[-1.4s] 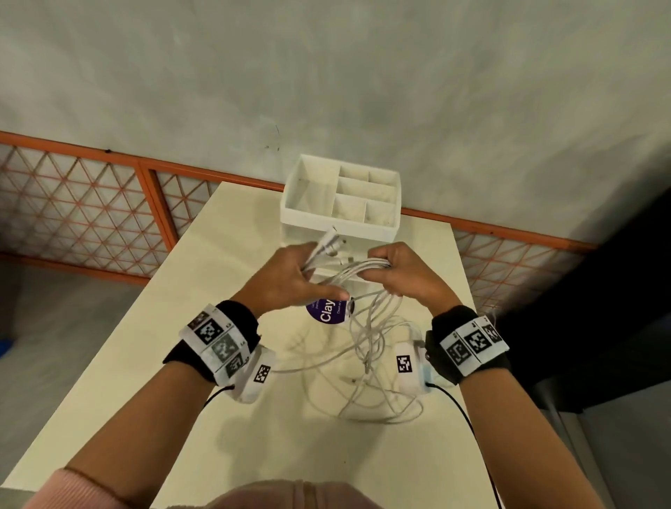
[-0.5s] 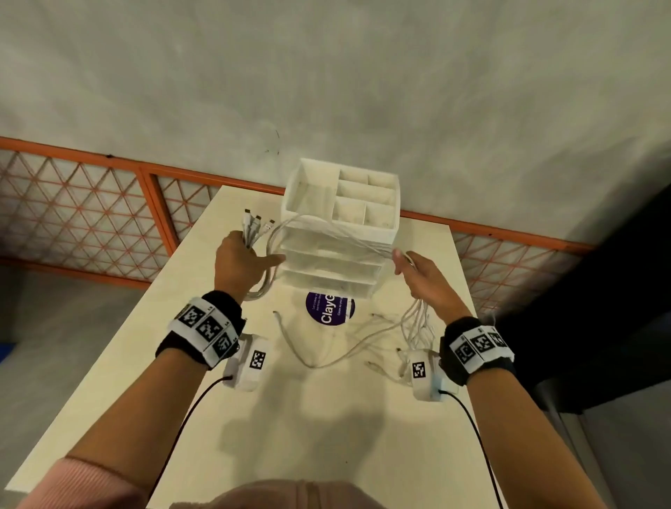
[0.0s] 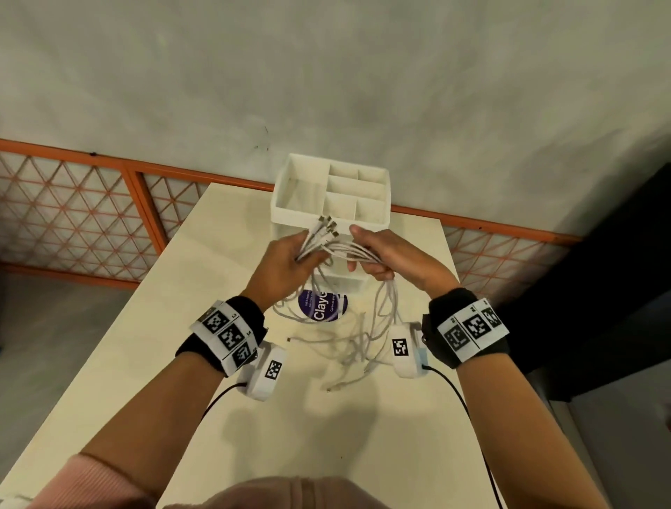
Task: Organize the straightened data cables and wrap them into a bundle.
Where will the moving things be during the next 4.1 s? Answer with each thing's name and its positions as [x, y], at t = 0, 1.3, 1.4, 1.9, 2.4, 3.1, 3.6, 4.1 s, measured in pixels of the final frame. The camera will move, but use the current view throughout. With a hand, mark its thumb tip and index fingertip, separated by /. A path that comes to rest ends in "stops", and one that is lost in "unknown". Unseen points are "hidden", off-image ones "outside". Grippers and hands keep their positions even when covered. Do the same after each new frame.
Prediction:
bunch of white data cables: [348, 252] [294, 258] [289, 256] [324, 263] [321, 242] [324, 263] [297, 244] [268, 255]
left hand: [327, 251]/[331, 244] [264, 217]/[272, 235] [266, 233]/[280, 246] [316, 242]/[305, 286] [287, 212]/[282, 253] [332, 254]/[338, 272] [277, 209]/[285, 231] [247, 211]/[259, 226]
right hand: [346, 234]/[352, 269] [296, 266]/[308, 288] [297, 246]/[314, 282] [324, 231]/[336, 257] [336, 239]/[345, 273] [327, 232]/[316, 247] [310, 274]/[316, 285] [300, 282]/[286, 278]

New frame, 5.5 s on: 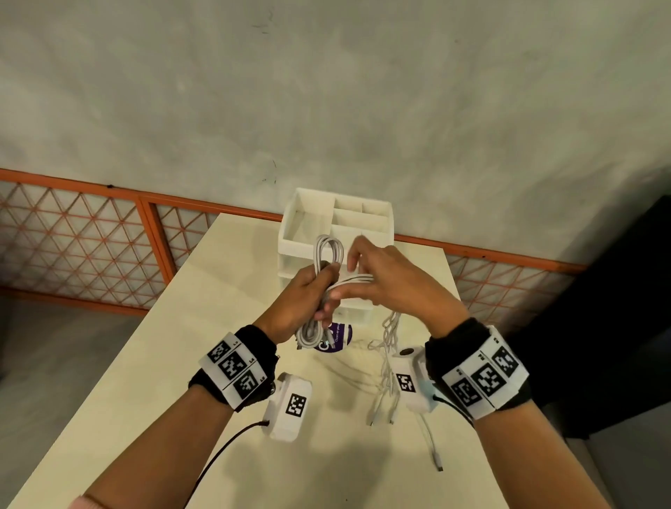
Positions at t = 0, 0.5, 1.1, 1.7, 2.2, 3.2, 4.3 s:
bunch of white data cables: [325, 283] [339, 305] [348, 295] [332, 290] [328, 297] [297, 287] [331, 303]
left hand: [337, 263]/[332, 292] [331, 266]/[351, 330] [348, 294]/[337, 322] [355, 281]/[353, 305] [345, 272]/[348, 298] [297, 248]/[299, 266] [350, 270]/[359, 298]
right hand: [329, 292]/[350, 272] [340, 260]/[359, 295] [351, 249]/[367, 267] [356, 270]/[338, 291] [348, 274]/[348, 277] [308, 347]/[299, 302] [338, 316]/[351, 274]

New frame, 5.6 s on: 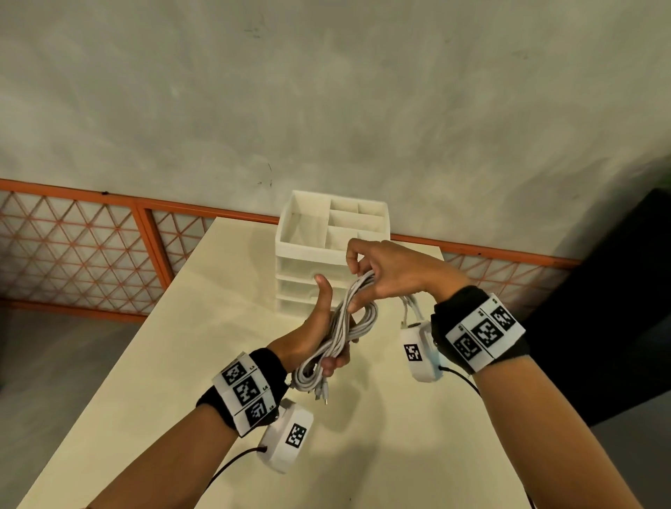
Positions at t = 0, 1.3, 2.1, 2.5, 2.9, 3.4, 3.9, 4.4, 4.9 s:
bunch of white data cables: [338, 334] [332, 344] [321, 343] [311, 334] [320, 336] [318, 321] [313, 305] [321, 310] [323, 308]
left hand: [328, 274]/[350, 346] [342, 317]/[336, 349] [338, 320]/[328, 348] [327, 308]/[322, 340] [341, 323]/[331, 346] [326, 292]/[327, 323] [336, 283]/[339, 297] [334, 279]/[354, 291] [337, 281]/[351, 293]
right hand: [345, 310]/[352, 274] [359, 303]/[376, 311] [388, 323]/[350, 317] [362, 322]/[360, 316] [353, 310]/[354, 317] [346, 281]/[349, 285] [324, 300]/[319, 295] [329, 303]/[323, 301] [336, 292]/[329, 291]

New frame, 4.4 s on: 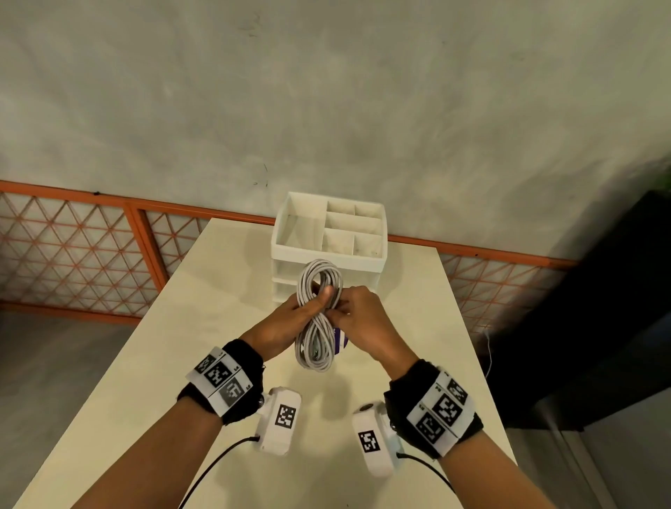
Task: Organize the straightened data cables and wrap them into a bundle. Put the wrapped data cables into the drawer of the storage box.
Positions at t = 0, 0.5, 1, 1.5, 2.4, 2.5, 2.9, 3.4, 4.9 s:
bunch of white data cables: [318, 315] [320, 313] [330, 296] [331, 305] [330, 334] [330, 335] [338, 338] [369, 328] [325, 299]
clear plastic storage box drawer: [313, 318] [313, 318] [313, 318] [313, 318] [313, 318] [313, 318] [313, 318] [313, 318] [320, 250]
left hand: [331, 284]/[351, 295] [334, 285]/[348, 298] [351, 274]/[347, 288] [353, 286]/[355, 286] [313, 258]/[317, 298] [320, 271]/[314, 300] [338, 291]/[331, 304] [312, 285]/[325, 294] [309, 318]/[322, 328]
right hand: [325, 308]/[320, 305] [332, 296]/[326, 296] [306, 326]/[311, 302] [323, 341]/[322, 339] [333, 367]/[336, 356] [327, 367]/[326, 349] [324, 361]/[335, 351] [362, 345]/[367, 346] [319, 309]/[335, 300]

